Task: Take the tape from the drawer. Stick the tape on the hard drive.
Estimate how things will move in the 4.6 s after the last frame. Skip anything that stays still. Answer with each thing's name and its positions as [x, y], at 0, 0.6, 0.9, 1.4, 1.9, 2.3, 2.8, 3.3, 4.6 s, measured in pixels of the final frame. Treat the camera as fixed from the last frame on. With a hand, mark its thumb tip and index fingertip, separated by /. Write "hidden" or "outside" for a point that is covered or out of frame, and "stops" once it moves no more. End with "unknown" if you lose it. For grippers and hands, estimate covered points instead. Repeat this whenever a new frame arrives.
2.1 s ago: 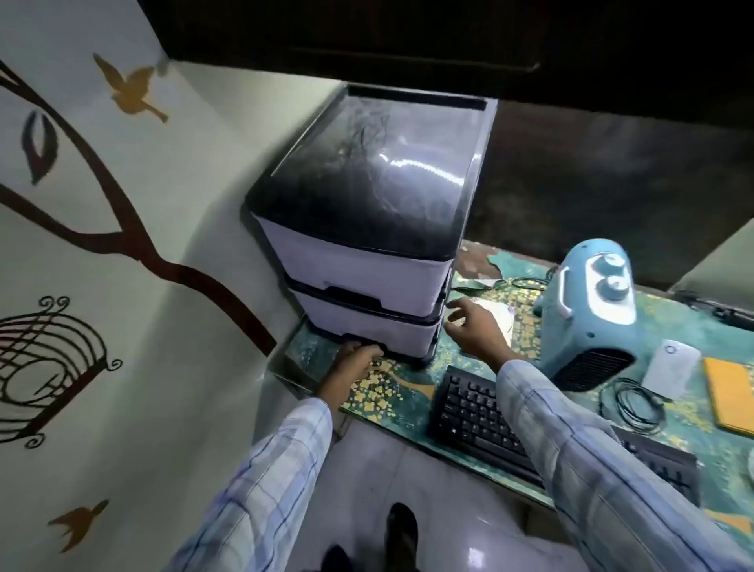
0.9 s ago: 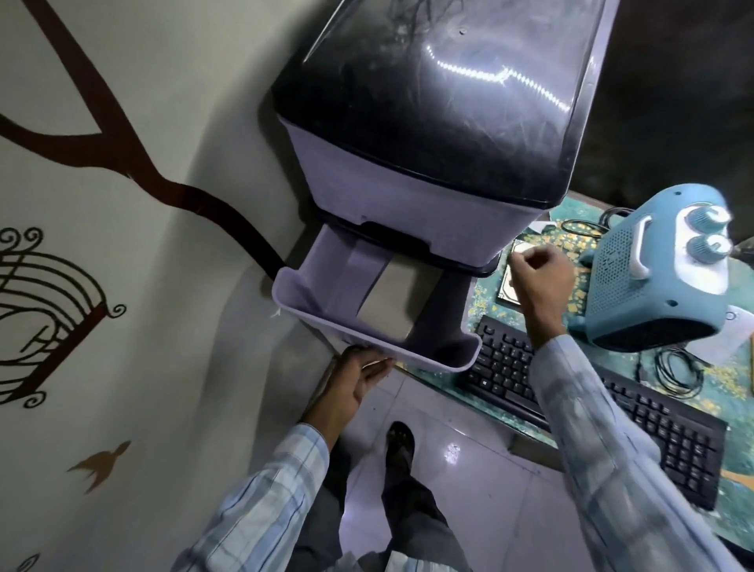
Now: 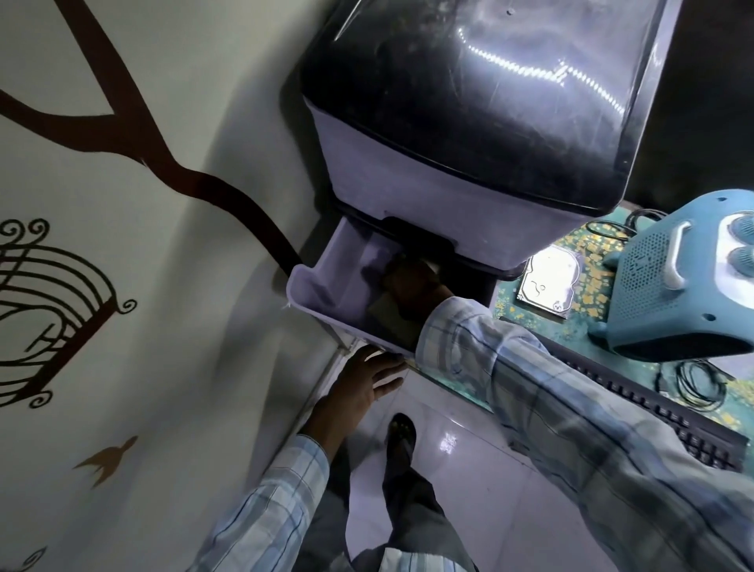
lavender plastic drawer: [353, 295] [357, 281] [384, 260] [404, 260] stops
beige backing sheet with blue tape: [452, 325] [524, 320] [693, 330] [694, 386] [627, 401] [583, 397] [561, 400] [541, 396] [522, 385]
left hand: [402, 366]/[396, 352] [400, 329]/[410, 324] [414, 288]/[421, 287] [497, 324]/[504, 357] [543, 353]/[541, 338] [543, 367]/[549, 348] [554, 368]/[557, 357] [560, 367]/[556, 360] [545, 327]/[544, 337]

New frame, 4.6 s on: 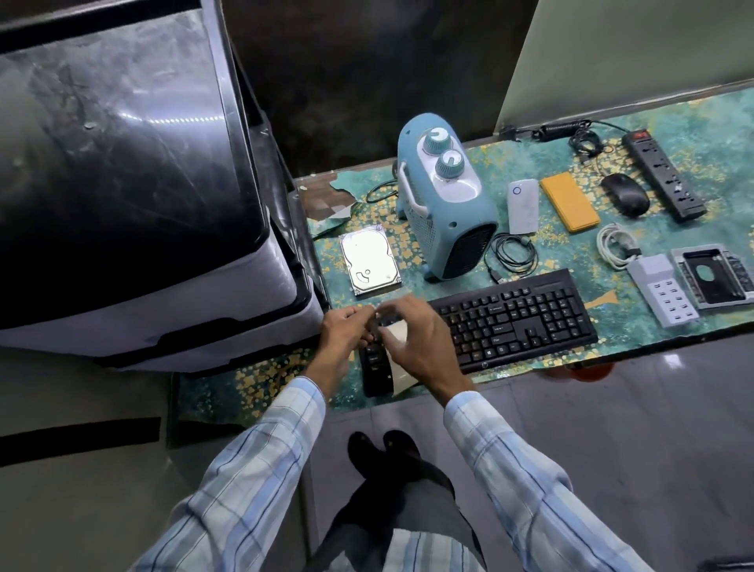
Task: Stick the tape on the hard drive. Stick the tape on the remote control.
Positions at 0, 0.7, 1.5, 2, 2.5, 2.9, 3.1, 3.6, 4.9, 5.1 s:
beige backing sheet with blue tape: [398, 360] [398, 360] [398, 360] [398, 360] [398, 360] [398, 360] [411, 355] [404, 342] stops
small blue tape piece: [375, 314] [374, 286] [373, 256] [367, 250] [361, 245] stops
left hand: [373, 309]/[376, 319] [372, 291]/[373, 293] [372, 281]/[371, 278] [377, 305]/[368, 286] [375, 306]/[367, 286] [374, 314]/[362, 333] [388, 324]/[383, 354] [385, 327]/[383, 323] [401, 305]/[397, 304] [400, 304]/[397, 302]
right hand: [381, 329]/[383, 311] [382, 293]/[381, 283] [378, 254]/[376, 257] [371, 246]/[365, 250] [371, 241]/[376, 238] [406, 282]/[402, 278] [420, 301]/[416, 296] [412, 307]/[430, 304] [403, 311]/[403, 312] [404, 313]/[403, 312]

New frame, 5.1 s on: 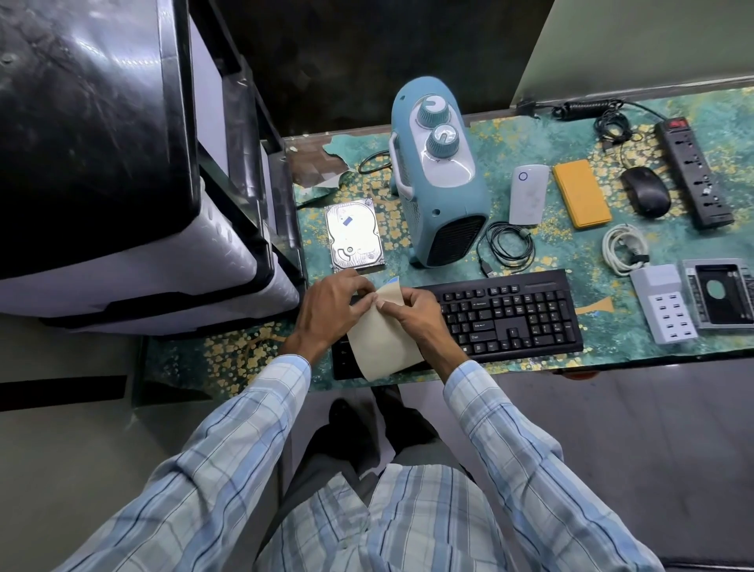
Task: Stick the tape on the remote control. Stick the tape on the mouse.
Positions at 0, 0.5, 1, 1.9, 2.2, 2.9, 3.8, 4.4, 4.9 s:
teal portable fan heater: [438, 171] [438, 171] [438, 171] [438, 171] [438, 171] [466, 161] [478, 210] [466, 216] [468, 225]
small blue tape piece: hidden [371, 289] [404, 294] [451, 255] [417, 239] [396, 223] [423, 194] [427, 192] hidden
left hand: [374, 293]/[372, 290] [368, 283]/[368, 288] [402, 298]/[401, 300] [444, 258]/[442, 259] [415, 243]/[416, 245] [389, 228]/[391, 230] [418, 186]/[416, 195] [428, 186]/[422, 185] [427, 198]/[406, 193]
right hand: [378, 302]/[378, 301] [398, 302]/[420, 275] [410, 300]/[412, 297] [462, 251]/[465, 247] [440, 191]/[448, 166] [451, 157]/[523, 78] [526, 205]/[520, 188] [513, 218]/[501, 212] [513, 228]/[501, 220]

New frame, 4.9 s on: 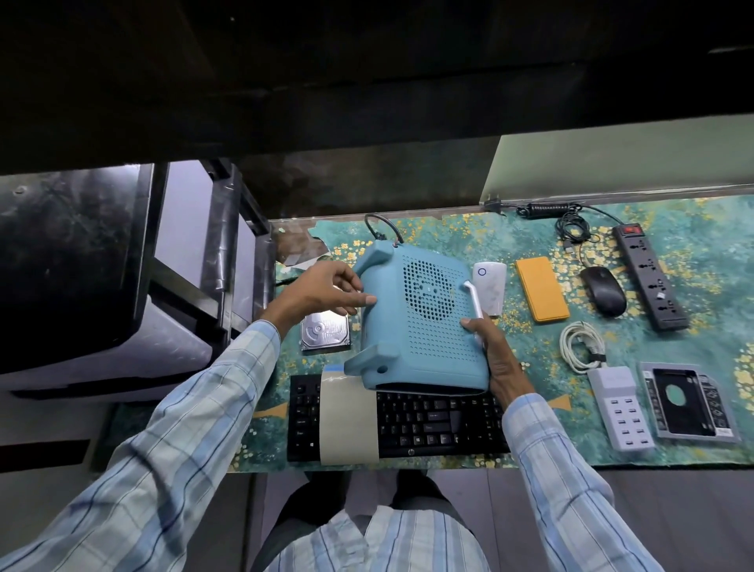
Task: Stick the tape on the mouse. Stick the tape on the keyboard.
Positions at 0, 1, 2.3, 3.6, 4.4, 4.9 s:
beige backing sheet with blue tape: [349, 415] [349, 415] [349, 415] [354, 406] [359, 409] [364, 410]
teal portable fan heater: [424, 316] [424, 268] [405, 254] [396, 261] stops
left hand: [373, 299]/[358, 291] [415, 355]/[394, 302] [395, 340]/[389, 297] [333, 368]/[332, 350] [345, 370]/[345, 363] [347, 367]/[346, 367]
right hand: [460, 326]/[455, 314] [411, 273]/[480, 218] [364, 267]/[430, 214] [361, 373]/[379, 351] [351, 375]/[356, 373] [354, 373]/[359, 376]

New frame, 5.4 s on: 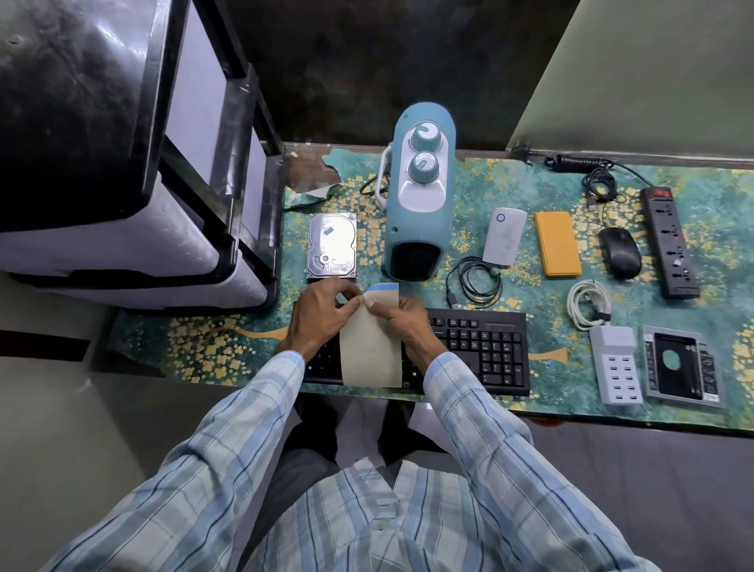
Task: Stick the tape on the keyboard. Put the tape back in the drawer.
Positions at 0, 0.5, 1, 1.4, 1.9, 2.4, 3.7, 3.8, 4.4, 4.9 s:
beige backing sheet with blue tape: [371, 340] [373, 348] [383, 359] [383, 359] [383, 359] [383, 359] [383, 359] [384, 346] [381, 336] [380, 342]
small blue tape piece: hidden [363, 296] [439, 292] [506, 278] [525, 233] [516, 225] stops
left hand: [360, 296]/[358, 295] [358, 296]/[359, 302] [435, 297]/[439, 301] [480, 279]/[483, 290] [501, 256]/[504, 242] [493, 257]/[496, 245] [402, 318]/[410, 308] [383, 311]/[386, 299] [362, 307]/[362, 294] [373, 305]/[379, 295]
right hand: [366, 304]/[369, 307] [390, 306]/[418, 293] [446, 300]/[446, 293] [510, 281]/[507, 283] [527, 233]/[524, 237] [519, 226]/[517, 229] [439, 298]/[443, 293] [425, 301]/[430, 299] [390, 305]/[410, 294] [390, 308]/[399, 309]

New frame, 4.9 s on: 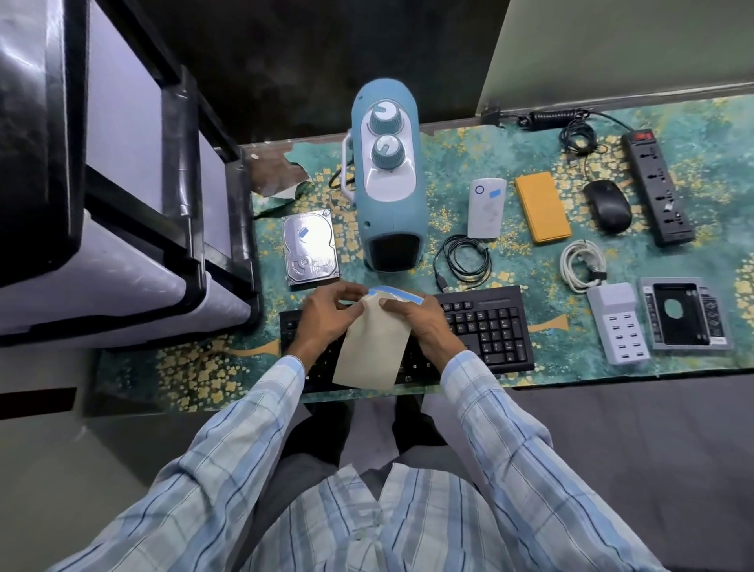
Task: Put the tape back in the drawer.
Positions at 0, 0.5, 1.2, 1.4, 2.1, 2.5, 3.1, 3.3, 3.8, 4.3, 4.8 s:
beige backing sheet with blue tape: [375, 340] [382, 339] [393, 343] [392, 345] [418, 362] stops
yellow power bank: [542, 206] [542, 206] [542, 206] [542, 206] [542, 206] [542, 206] [542, 206] [543, 199] [543, 189] [540, 219] [541, 219]
small blue tape piece: hidden hidden hidden hidden [407, 292] [480, 282] [592, 232] [595, 224] [606, 230] [565, 211] [554, 212]
left hand: [361, 304]/[365, 292] [382, 293]/[379, 292] [393, 302]/[390, 296] [388, 300]/[387, 297] [405, 297]/[407, 303] [475, 287]/[474, 292] [567, 240]/[524, 225] [573, 227]/[517, 198] [576, 219]/[531, 195] [552, 243]/[548, 219] [556, 241]/[549, 217]
right hand: [378, 303]/[390, 302] [385, 307]/[392, 308] [395, 311]/[399, 303] [397, 314]/[402, 303] [428, 312]/[438, 283] [487, 292]/[490, 291] [600, 237]/[599, 242] [601, 226]/[601, 232] [611, 229]/[608, 231] [572, 219]/[574, 221] [559, 208]/[570, 218]

